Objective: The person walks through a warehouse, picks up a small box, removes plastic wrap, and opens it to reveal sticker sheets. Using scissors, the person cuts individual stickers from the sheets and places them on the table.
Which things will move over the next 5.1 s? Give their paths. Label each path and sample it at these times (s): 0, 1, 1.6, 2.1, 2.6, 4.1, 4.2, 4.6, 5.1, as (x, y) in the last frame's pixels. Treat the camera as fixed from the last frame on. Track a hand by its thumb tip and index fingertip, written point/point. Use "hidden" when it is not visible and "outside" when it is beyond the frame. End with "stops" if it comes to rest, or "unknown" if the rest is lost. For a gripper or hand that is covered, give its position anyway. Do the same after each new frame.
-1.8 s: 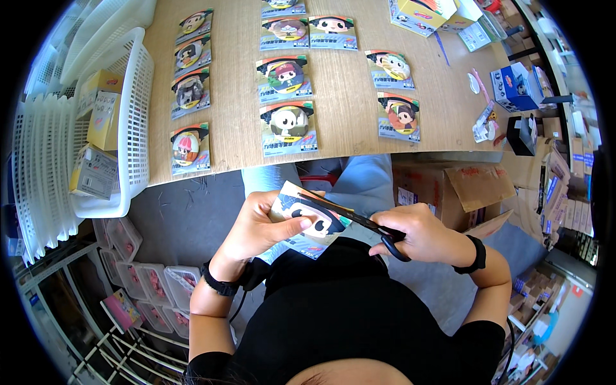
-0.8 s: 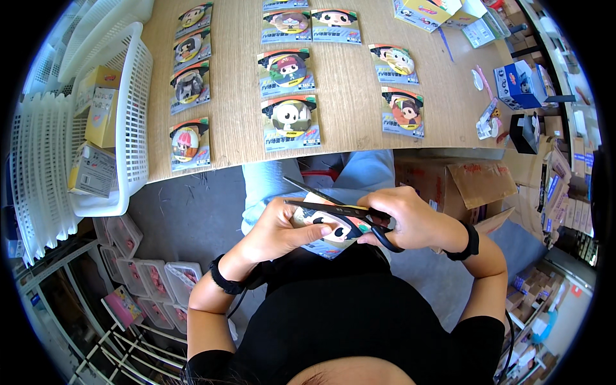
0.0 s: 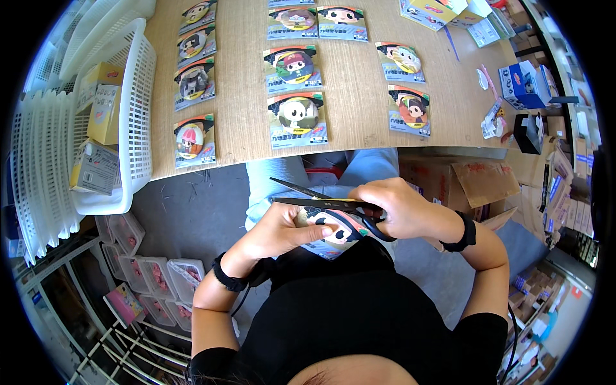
black scissors: (344, 205) (469, 86) (465, 75) stops
cartoon-printed foil packet: (332, 227) (273, 191) (292, 223) (304, 216) (338, 207) (329, 205) (328, 207) (329, 203) (394, 157)
round reddish cartoon badge: hidden hidden hidden hidden hidden (345, 181) (344, 181) (335, 200) hidden
left hand: (329, 232)/(336, 219) (243, 210)/(301, 164) (291, 252)/(318, 205) (305, 244)/(329, 202) (336, 234)/(361, 181) (326, 240)/(361, 195) (327, 239)/(362, 195) (325, 236)/(359, 195) (340, 223)/(358, 184)
right hand: (364, 225)/(354, 203) (462, 99)/(478, 97) (467, 96)/(482, 95) (437, 96)/(435, 83) (344, 199)/(342, 189) (361, 173)/(360, 173) (362, 173)/(360, 172) (355, 196)/(346, 172) (421, 150)/(415, 133)

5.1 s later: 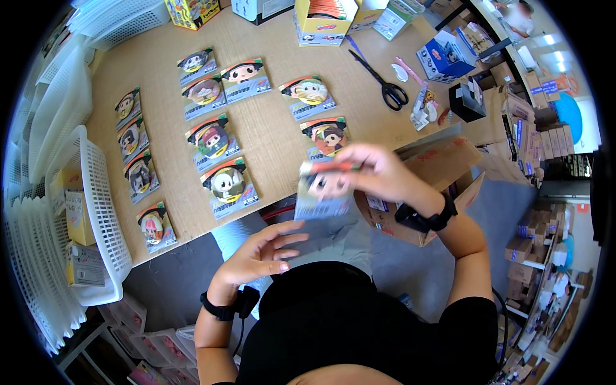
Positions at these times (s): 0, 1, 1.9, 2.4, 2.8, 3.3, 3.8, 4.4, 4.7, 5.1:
black scissors: (381, 82) (381, 82) (381, 82) (381, 82) (371, 73) (436, 103) (362, 234) (324, 252) (327, 255) (333, 254)
cartoon-printed foil packet: (324, 191) (367, 128) stops
cartoon-printed foil packet: hidden hidden (326, 14) (285, 250) (290, 258) (321, 234) (293, 261) (278, 259) (281, 258) (287, 257)
left hand: (289, 267)/(299, 226) (253, 253)/(258, 227) (229, 261)/(228, 230) (291, 258)/(294, 243) (298, 270)/(296, 243) (325, 240)/(325, 218) (300, 270)/(303, 246) (283, 272)/(288, 243) (283, 272)/(291, 245) (289, 272)/(296, 244)
right hand: (344, 177)/(334, 163) (370, 62)/(368, 56) (355, 18)/(357, 18) (325, 177)/(317, 170) (388, 91)/(388, 78) (423, 134)/(421, 110) (372, 255)/(360, 236) (348, 287)/(335, 249) (352, 289)/(337, 251) (355, 288)/(340, 250)

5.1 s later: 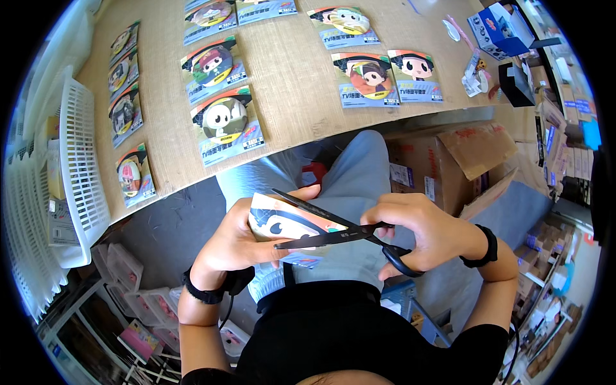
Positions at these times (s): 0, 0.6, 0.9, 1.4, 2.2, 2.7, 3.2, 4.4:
black scissors: (358, 231) (356, 228) (356, 227) (355, 225) (347, 228) (333, 231) (329, 226) (321, 230)
cartoon-printed foil packet: (294, 229) (293, 227) (296, 227) (297, 227) (309, 238) (313, 245) (314, 245) (321, 256)
left hand: (294, 251)/(308, 211) (296, 246)/(308, 211) (297, 245)/(311, 209) (297, 240)/(309, 210) (308, 255)/(317, 233) (312, 261)/(320, 242) (313, 261)/(321, 235) (318, 271)/(325, 249)
right hand: (381, 282)/(368, 227) (377, 275)/(368, 228) (375, 271)/(368, 231) (373, 267)/(369, 228) (364, 262)/(363, 228) (356, 255)/(348, 225) (363, 243)/(351, 227) (356, 244)/(340, 226)

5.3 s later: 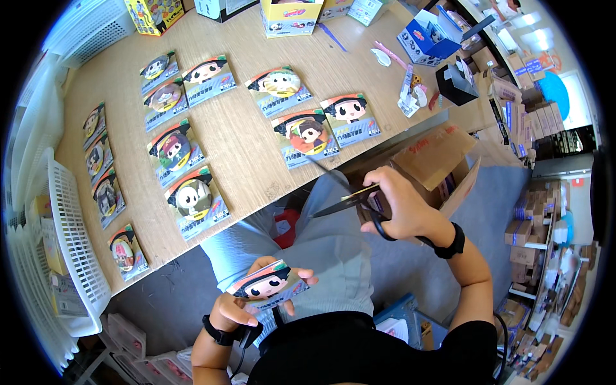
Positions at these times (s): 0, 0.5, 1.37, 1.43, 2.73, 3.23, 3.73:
black scissors: (354, 197) (371, 184) (371, 46) (370, 48) (344, 56) stops
cartoon-printed foil packet: (268, 287) (251, 285) (257, 288) (260, 287) (291, 275) (271, 274) (267, 273)
round gray cartoon badge: hidden (252, 286) (249, 283) (252, 282) (277, 270) (260, 244) (256, 243)
left hand: (253, 321)/(282, 262) (263, 318)/(276, 267) (275, 313)/(274, 265) (277, 313)/(278, 263) (299, 304)/(300, 249) (285, 307)/(287, 247) (280, 306)/(283, 245)
right hand: (366, 230)/(369, 188) (382, 201)/(383, 168) (385, 53)/(391, 40) (381, 52)/(385, 36) (293, 266)/(281, 259) (275, 243)/(266, 235) (272, 238)/(263, 232)

